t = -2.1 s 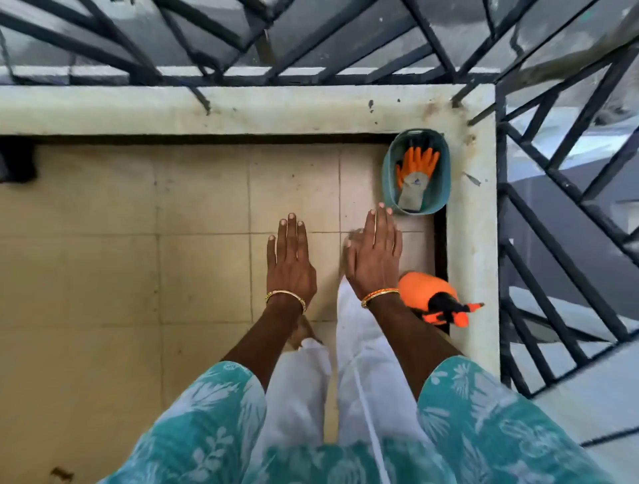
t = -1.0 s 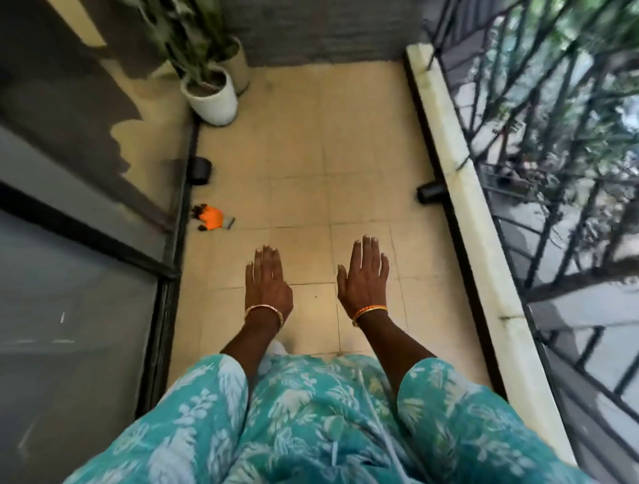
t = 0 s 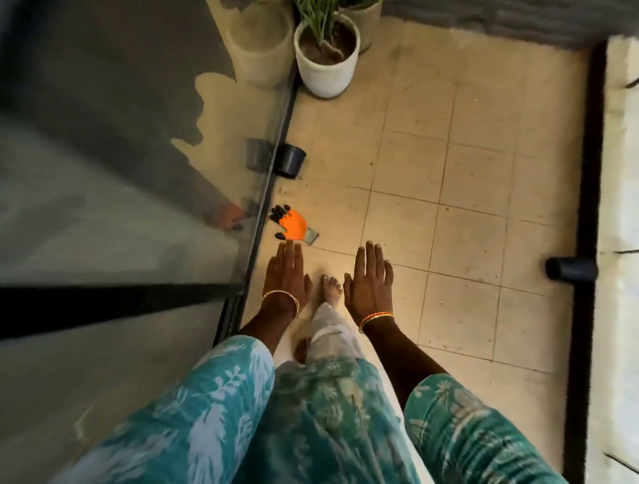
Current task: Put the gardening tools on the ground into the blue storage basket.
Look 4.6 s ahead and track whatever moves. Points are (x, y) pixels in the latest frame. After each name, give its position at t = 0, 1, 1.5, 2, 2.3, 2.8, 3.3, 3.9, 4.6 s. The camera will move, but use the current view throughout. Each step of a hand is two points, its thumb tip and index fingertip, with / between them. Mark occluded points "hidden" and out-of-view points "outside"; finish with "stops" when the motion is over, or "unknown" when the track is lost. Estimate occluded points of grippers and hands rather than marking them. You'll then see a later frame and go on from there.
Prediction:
orange glove with black fingertips: (293, 225) (293, 225) (298, 222) (331, 231) (370, 291) (434, 476) outside outside outside
left hand: (307, 267)/(294, 235) (287, 227)/(279, 231) (290, 221)/(287, 221) (325, 225)/(326, 221) (368, 269)/(368, 267) (439, 453)/(440, 452) outside outside outside
right hand: (348, 272)/(361, 256) (309, 234)/(314, 228) (313, 230)/(315, 226) (348, 258)/(350, 254) (382, 316)/(384, 318) outside outside outside outside

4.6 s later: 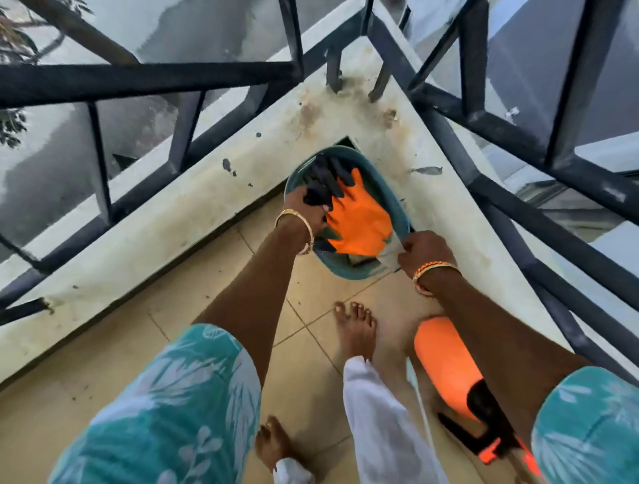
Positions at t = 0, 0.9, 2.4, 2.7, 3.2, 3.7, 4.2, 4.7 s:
orange glove with black fingertips: (356, 218) (346, 203) stops
left hand: (324, 208)/(323, 197) (314, 228)/(312, 209) unknown
right hand: (402, 252)/(401, 247) (392, 234)/(396, 223) unknown

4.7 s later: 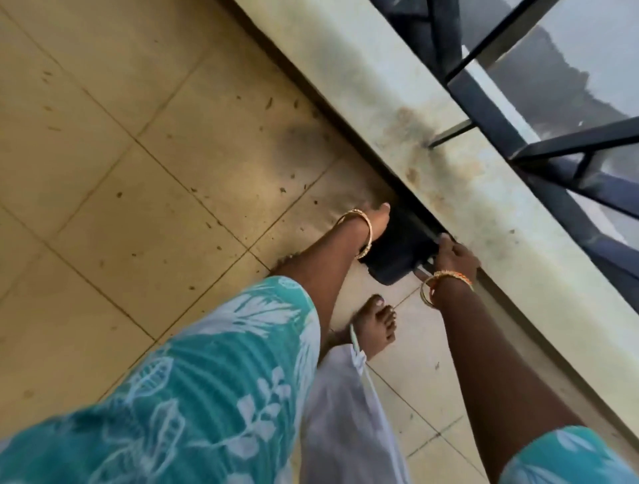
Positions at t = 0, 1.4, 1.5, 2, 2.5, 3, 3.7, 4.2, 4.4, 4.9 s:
small black plastic pot: (399, 247) outside outside outside outside outside outside outside stops
left hand: (384, 205)/(369, 212) outside unknown
right hand: (439, 238)/(428, 248) outside outside outside outside outside outside outside outside outside

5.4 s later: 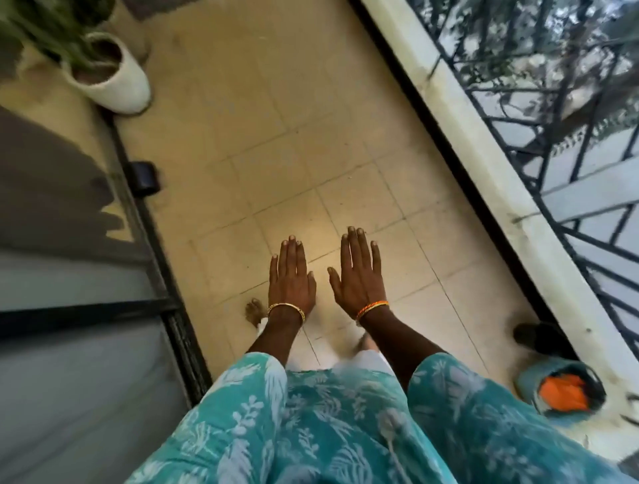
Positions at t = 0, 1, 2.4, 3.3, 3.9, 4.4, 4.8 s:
small black plastic pot: (143, 179) (143, 179) (144, 170) (270, 173) (389, 236) (472, 265) (510, 290)
left hand: (308, 277)/(295, 251) (81, 163)/(60, 150) (120, 168)/(115, 170) (256, 150)/(252, 151) (384, 217)/(385, 212) (475, 244)/(478, 239) (510, 274)/(515, 272)
right hand: (334, 269)/(349, 239) (105, 140)/(119, 128) (147, 165)/(152, 160) (282, 184)/(286, 182) (397, 248)/(401, 251) (474, 277)/(480, 280) (515, 303)/(522, 308)

